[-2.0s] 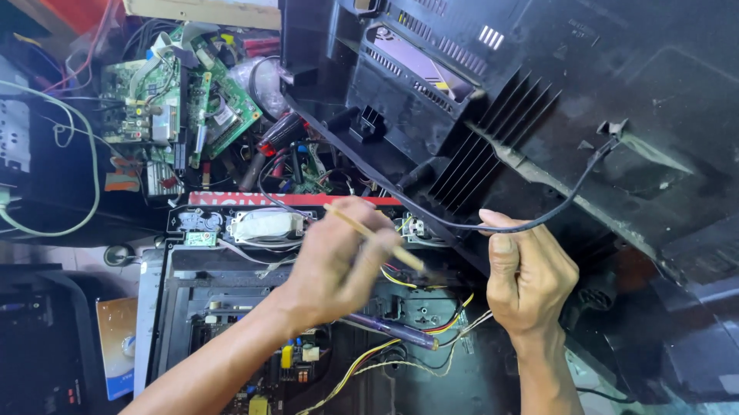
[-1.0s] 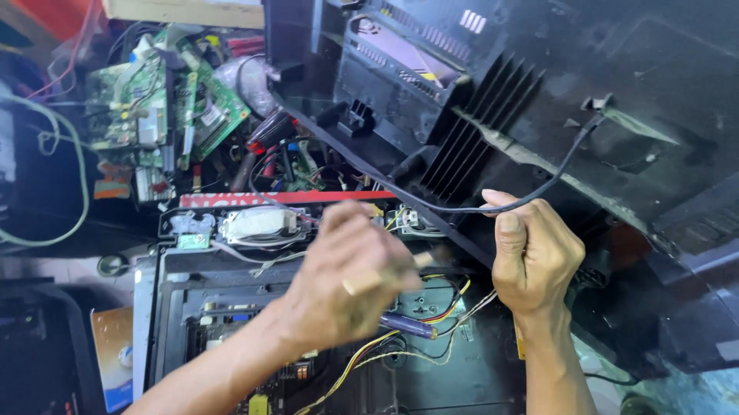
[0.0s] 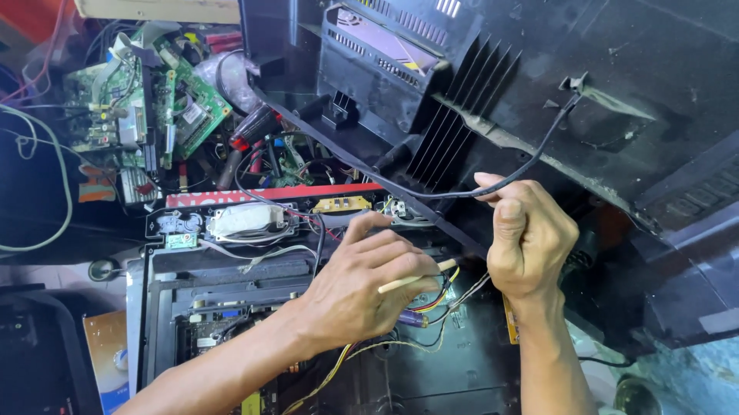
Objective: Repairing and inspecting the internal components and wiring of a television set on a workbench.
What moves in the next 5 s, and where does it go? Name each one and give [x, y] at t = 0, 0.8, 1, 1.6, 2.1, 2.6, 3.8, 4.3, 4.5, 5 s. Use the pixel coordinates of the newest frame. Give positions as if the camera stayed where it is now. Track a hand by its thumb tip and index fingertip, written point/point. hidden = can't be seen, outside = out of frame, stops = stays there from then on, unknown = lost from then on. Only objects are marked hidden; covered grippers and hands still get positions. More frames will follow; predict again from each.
wooden-handled brush: [418, 277] [399, 261] [402, 295] [383, 280] [296, 211] [302, 196] [251, 168] [331, 187] [324, 193] [363, 210]
left hand: [436, 282]/[433, 276] [415, 264]/[403, 264] [428, 301]/[418, 295] [413, 280]/[400, 277] [309, 200]/[309, 214] [293, 180]/[311, 192] [246, 149]/[255, 158] [345, 199]/[329, 209] [345, 194]/[331, 199] [358, 210]/[344, 222]
right hand: [510, 201]/[483, 186] [500, 203]/[479, 200] [505, 205]/[481, 195] [492, 207]/[468, 195] [431, 224]/[438, 204] [405, 237]/[412, 235] [451, 203]/[449, 198] [423, 219]/[407, 209] [416, 222]/[405, 210] [406, 225]/[397, 214]

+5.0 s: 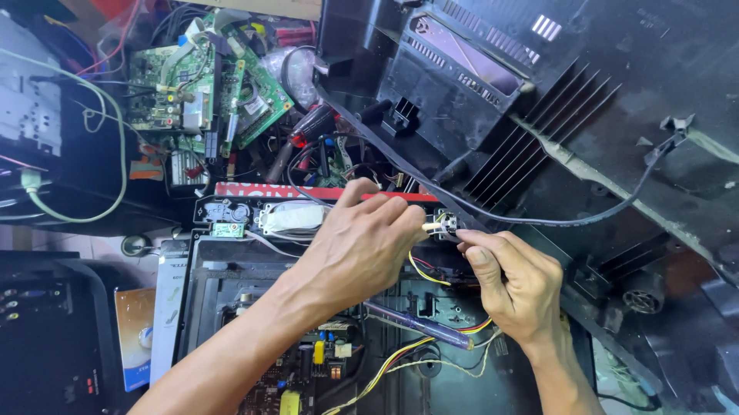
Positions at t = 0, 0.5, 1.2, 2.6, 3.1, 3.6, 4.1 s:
wooden-handled brush: [427, 227] [426, 221] [410, 215] [396, 190] [376, 179] [373, 171] [384, 177]
left hand: [422, 226]/[406, 237] [416, 226]/[409, 228] [423, 221]/[422, 218] [396, 197]/[390, 194] [394, 182]/[383, 183] [380, 168]/[368, 181] [389, 179]/[375, 190]
right hand: [473, 248]/[459, 235] [468, 243]/[452, 238] [467, 242]/[452, 239] [466, 245]/[452, 239] [463, 243]/[452, 237] [429, 264]/[431, 249] [423, 265]/[427, 246]

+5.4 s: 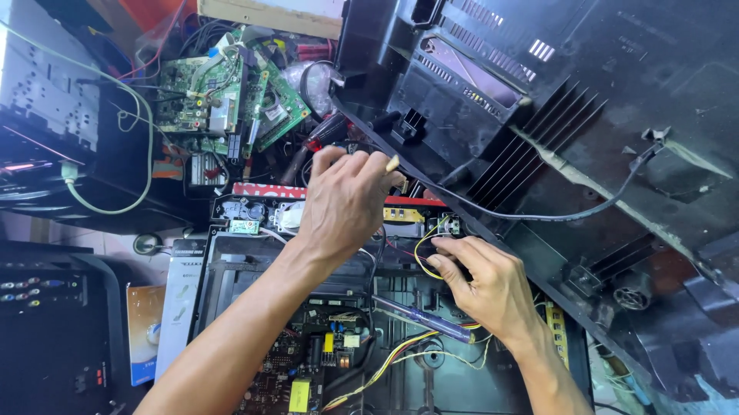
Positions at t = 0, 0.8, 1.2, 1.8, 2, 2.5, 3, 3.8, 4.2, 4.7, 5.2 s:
wooden-handled brush: [390, 167] [421, 230] [415, 220] [420, 204] [401, 196] [401, 227] [418, 334] [359, 277] [332, 272] [302, 262] [284, 233]
purple tube-shaped tool: [424, 319] [424, 319] [424, 319] [424, 319] [424, 319] [424, 319] [424, 319] [424, 319] [407, 309] [408, 308] [431, 275]
left hand: [398, 172]/[383, 179] [451, 241]/[435, 239] [442, 234]/[429, 233] [429, 216]/[408, 225] [422, 204]/[403, 215] [429, 229]/[413, 234] [446, 339]/[431, 325] [394, 289]/[382, 288] [344, 273]/[342, 265] [308, 259]/[312, 254] [310, 232]/[305, 232]
right hand: [432, 260]/[433, 243] [544, 256]/[508, 237] [492, 259]/[459, 236] [432, 267]/[426, 265] [430, 265]/[424, 266] [429, 266]/[424, 269] [425, 268]/[420, 262] [426, 265]/[421, 258] [391, 325]/[402, 307] [404, 320]/[422, 319] [428, 291]/[423, 277]

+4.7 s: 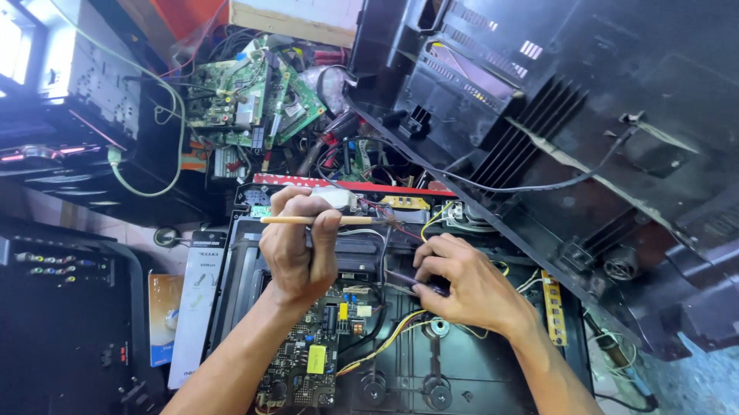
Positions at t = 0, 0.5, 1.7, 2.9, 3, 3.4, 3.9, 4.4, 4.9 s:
wooden-handled brush: [327, 220] [311, 198] [300, 192] [252, 178] [251, 178] [258, 176] [289, 189] [295, 193] [316, 162]
purple tube-shaped tool: [416, 284] [437, 254] stops
left hand: [333, 215]/[335, 216] [333, 196]/[328, 199] [313, 189]/[301, 204] [270, 169]/[266, 181] [273, 170]/[265, 179] [278, 170]/[272, 182] [309, 186]/[303, 190] [316, 188]/[302, 201] [328, 149]/[316, 155]
right hand: [412, 288]/[429, 287] [434, 263]/[430, 250] [429, 259]/[422, 242] stops

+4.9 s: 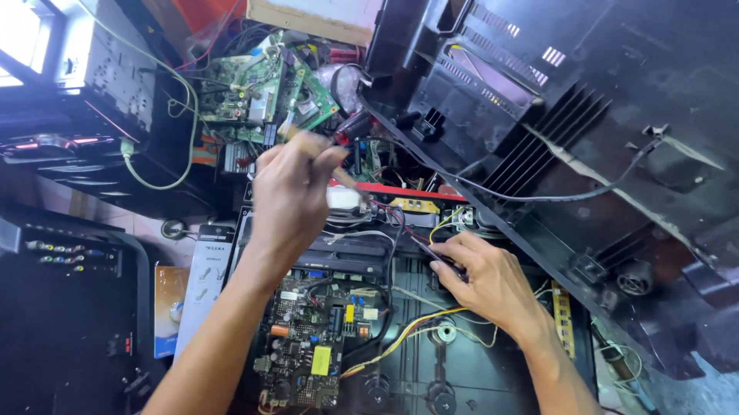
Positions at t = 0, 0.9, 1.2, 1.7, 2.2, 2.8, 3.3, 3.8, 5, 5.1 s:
wooden-handled brush: [329, 165] [373, 133] [381, 137] [399, 164] [399, 169] [319, 120] [219, 158] [223, 162] [262, 168] [253, 168]
left hand: [342, 152]/[329, 157] [394, 148]/[377, 147] [401, 153]/[379, 151] [411, 195]/[397, 171] [416, 172]/[401, 171] [342, 110]/[320, 128] [236, 152]/[230, 173] [236, 156]/[230, 176] [279, 167]/[268, 177] [272, 165]/[265, 174]

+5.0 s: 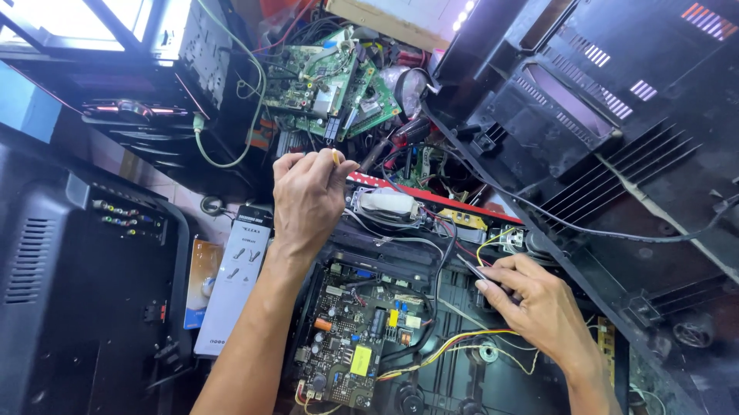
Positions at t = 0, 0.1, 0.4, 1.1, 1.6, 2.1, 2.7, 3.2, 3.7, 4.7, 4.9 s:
wooden-handled brush: [337, 161] [329, 160] [322, 159] [316, 153] [332, 156] [329, 160] [287, 157] [298, 155] [273, 155] [293, 160] [328, 168]
left hand: [354, 163]/[340, 171] [349, 160]/[339, 167] [341, 157]/[332, 163] [334, 148]/[325, 159] [348, 161]/[331, 176] [348, 165]/[331, 187] [299, 150]/[290, 159] [315, 155]/[312, 169] [291, 148]/[291, 163] [302, 145]/[303, 163] [343, 166]/[331, 182]

